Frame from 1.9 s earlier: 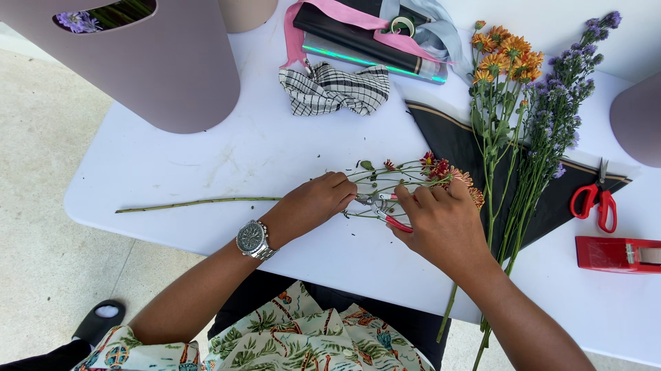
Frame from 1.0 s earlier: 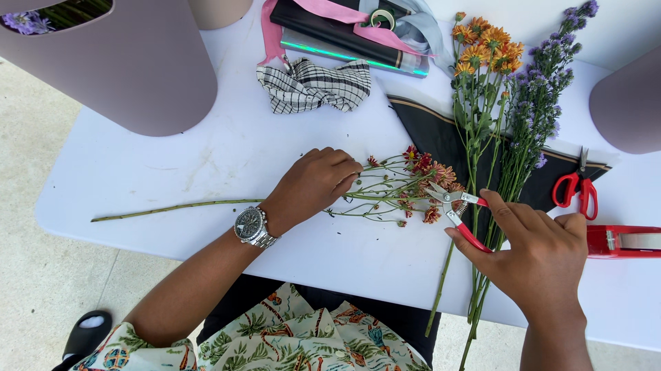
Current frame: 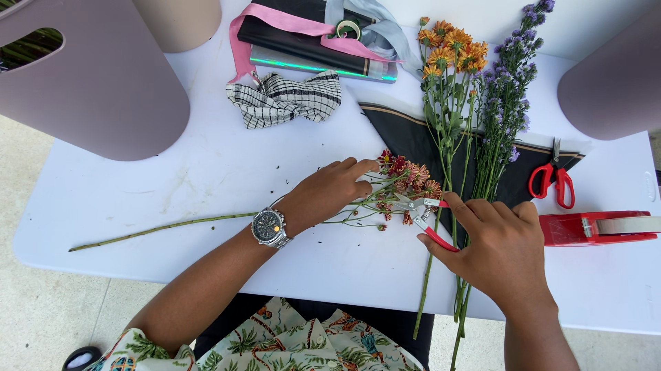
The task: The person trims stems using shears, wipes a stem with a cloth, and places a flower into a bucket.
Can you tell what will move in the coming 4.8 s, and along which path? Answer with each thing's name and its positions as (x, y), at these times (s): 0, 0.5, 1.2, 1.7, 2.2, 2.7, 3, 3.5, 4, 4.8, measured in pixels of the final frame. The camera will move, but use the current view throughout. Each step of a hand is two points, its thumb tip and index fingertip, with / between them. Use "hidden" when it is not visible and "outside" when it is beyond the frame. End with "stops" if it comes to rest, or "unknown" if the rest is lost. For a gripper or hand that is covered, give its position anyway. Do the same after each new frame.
red-handled pruning shears: (424, 213) (399, 209) (390, 209) (390, 209) (391, 209) (393, 210) (392, 210) (395, 214) (408, 203) (398, 204)
left hand: (345, 188)/(357, 195) (346, 191)/(361, 190) (348, 196)/(361, 193) (354, 196)/(359, 192) (354, 196)/(359, 193) (361, 197)/(359, 196) (360, 196)/(359, 196) (356, 181)/(356, 178) (336, 179)/(347, 174) (345, 186)/(355, 190)
right hand: (423, 235)/(447, 198) (399, 228)/(415, 194) (390, 226)/(407, 196) (389, 227)/(408, 200) (389, 228)/(407, 201) (391, 228)/(406, 200) (392, 229)/(404, 201) (391, 233)/(404, 196) (408, 227)/(435, 184) (400, 228)/(420, 181)

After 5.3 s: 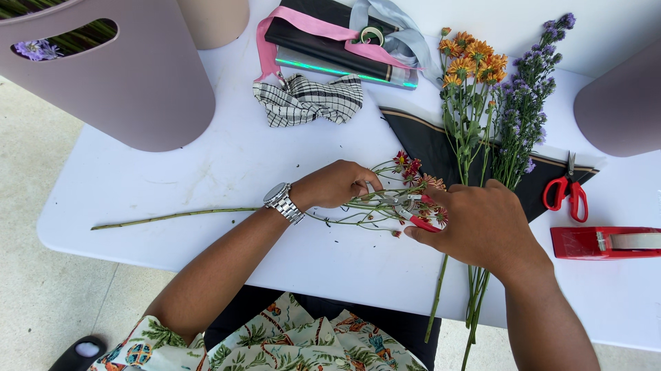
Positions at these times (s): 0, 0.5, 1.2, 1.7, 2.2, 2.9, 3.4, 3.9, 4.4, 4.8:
red-handled pruning shears: (411, 208) (413, 191) (390, 185) (389, 185) (420, 174) (410, 282) (371, 236) (368, 231) stops
red chrysanthemum stem: (333, 204) (329, 206) (330, 207) (329, 208) (329, 205) (325, 205) (356, 179) (336, 127) hidden hidden
left hand: (361, 186)/(379, 193) (363, 189)/(370, 194) (359, 188)/(366, 189) (360, 187)/(367, 189) (351, 180)/(364, 180) (292, 211)/(293, 210) (279, 196)/(285, 188) (242, 198)/(240, 175) unknown
right hand: (407, 232)/(423, 194) (398, 211)/(458, 212) (379, 202)/(412, 199) (388, 198)/(407, 191) (407, 194)/(446, 187) (413, 315)/(413, 261) (365, 265)/(389, 213) (318, 216)/(308, 160) unknown

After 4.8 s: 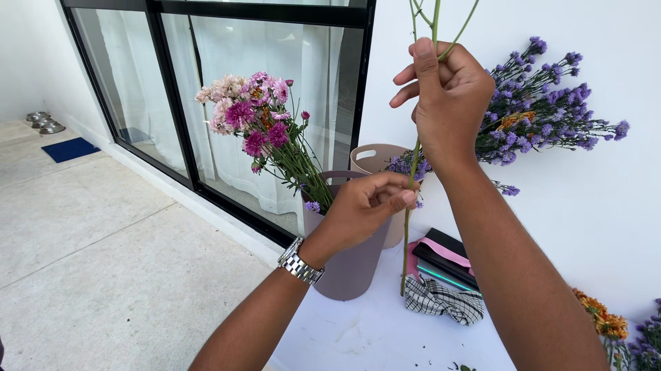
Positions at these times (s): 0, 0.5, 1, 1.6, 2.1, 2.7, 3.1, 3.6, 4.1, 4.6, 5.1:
red chrysanthemum stem: (434, 52) (469, 57) (479, 105) outside outside outside outside outside outside outside outside
black and white checkered cloth: (442, 300) (442, 300) (442, 300) (442, 300) (451, 295) (424, 318) (408, 302) (365, 281) (461, 353) (424, 340) (408, 319)
left hand: (413, 194)/(418, 184) (392, 171)/(399, 163) (402, 201)/(405, 198) (454, 283)/(466, 275) (445, 280)/(448, 276) (419, 316)/(430, 298) (391, 294)/(398, 275) (365, 279)/(349, 262) (450, 334)/(452, 338) (408, 327)/(420, 321) (409, 355)/(407, 288)
right hand: (425, 40)/(409, 55) (413, 121)/(409, 118) (441, 131)/(472, 163) (574, 306)/(561, 301) (604, 338)/(594, 331) (488, 354)/(478, 343) (492, 356)/(487, 354) (519, 360)/(510, 348) (493, 370)/(498, 365) (504, 349)/(497, 340) (579, 347)/(569, 341)

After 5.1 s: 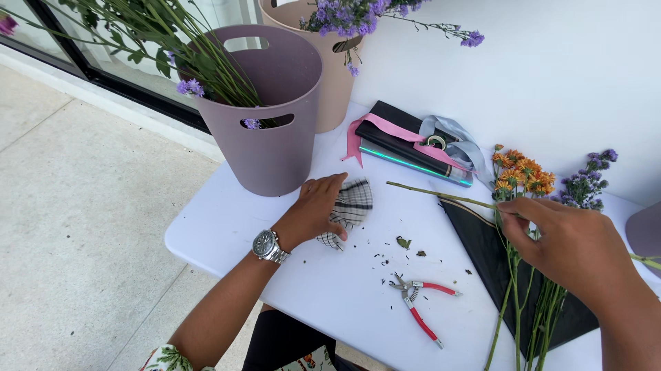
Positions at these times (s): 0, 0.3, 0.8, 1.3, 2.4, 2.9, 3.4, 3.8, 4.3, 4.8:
red-handled pruning shears: (417, 298) (417, 298) (417, 298) (417, 298) (417, 298) (417, 298) (417, 298) (417, 298) (424, 296) (355, 300)
red chrysanthemum stem: (609, 248) (545, 174) outside outside outside (172, 59) (192, 91) stops
black and white checkered cloth: (347, 209) (335, 213) (335, 213) (335, 213) (335, 213) (335, 213) (335, 213) (335, 213) (348, 208) (267, 200)
left hand: (349, 242)/(346, 176) (373, 210)/(366, 206) (275, 224)/(271, 225) (274, 100)/(263, 61) (241, 32)/outside (215, 61)/(197, 36) (216, 90)/(214, 89) (156, 171)/(172, 177) (338, 219)/(348, 193) (258, 218)/(247, 191)
right hand: (514, 219)/(505, 214) (512, 187)/(485, 171) (386, 11)/(351, 36) (328, 26)/(323, 57) (257, 46)/(266, 61) (271, 149)/(250, 141) (441, 296)/(446, 266) (428, 340)/(453, 281) (428, 333)/(446, 297) (363, 316)/(355, 306)

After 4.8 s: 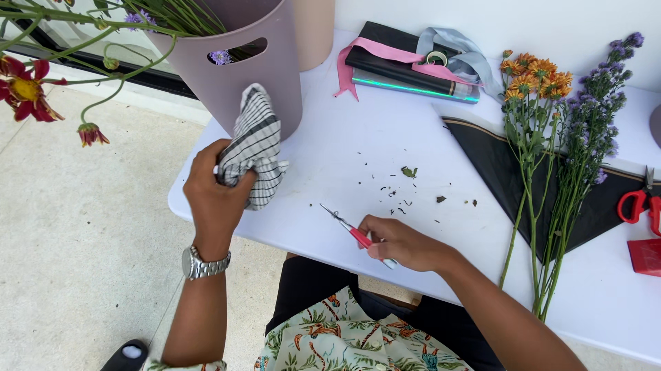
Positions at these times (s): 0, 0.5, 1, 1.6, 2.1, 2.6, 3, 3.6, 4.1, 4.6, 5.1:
red-handled pruning shears: (357, 235) (456, 203) (590, 235) (607, 239) (595, 237) (588, 238) (588, 243) (588, 250) (542, 224) (518, 217) (548, 240)
black and white checkered cloth: (253, 149) (385, 247) (400, 210) (427, 176) (417, 226) (464, 160) (420, 144) (421, 115) (330, 166) (345, 189) (257, 192)
left hand: (247, 169)/(229, 142) (364, 274)/(370, 241) (368, 218)/(395, 208) (413, 188)/(432, 172) (389, 237)/(424, 223) (465, 166)/(471, 170) (435, 153)/(427, 161) (416, 110)/(420, 114) (307, 177)/(338, 164) (330, 192)/(354, 189) (240, 207)/(268, 198)
right hand: (367, 250)/(360, 243) (467, 216)/(437, 213) (601, 261)/(552, 236) (627, 273)/(578, 255) (614, 273)/(561, 251) (610, 271)/(557, 249) (610, 274)/(563, 254) (608, 284)/(559, 263) (564, 248)/(525, 222) (539, 239)/(501, 220) (535, 242)/(516, 248)

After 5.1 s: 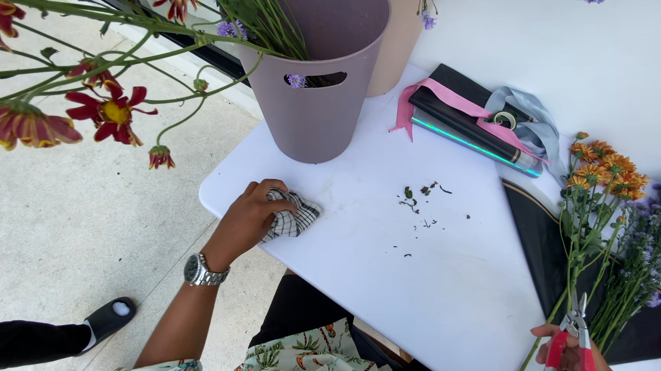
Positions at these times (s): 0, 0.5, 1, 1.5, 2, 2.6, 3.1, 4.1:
red-handled pruning shears: (572, 335) (521, 321) (560, 345) (518, 287) (476, 278) hidden hidden hidden
red chrysanthemum stem: (207, 37) (207, 37) (207, 37) (207, 37) (207, 37) (248, 44) outside (597, 39)
black and white checkered cloth: (289, 213) (408, 223) (426, 251) (488, 247) (452, 274) stops
left hand: (265, 214)/(295, 214) (380, 216)/(410, 216) (394, 236)/(424, 242) (476, 244)/(489, 221) (352, 225)/(361, 216) (272, 57)/(258, 35) (287, 33)/(288, 3) (403, 36)/(448, 24)
right hand: (556, 331)/(532, 330) (533, 346)/(513, 310) (576, 369)/(546, 336) (501, 303)/(537, 315) (456, 274)/(495, 314) (296, 75)/(301, 38) outside (486, 84)/outside

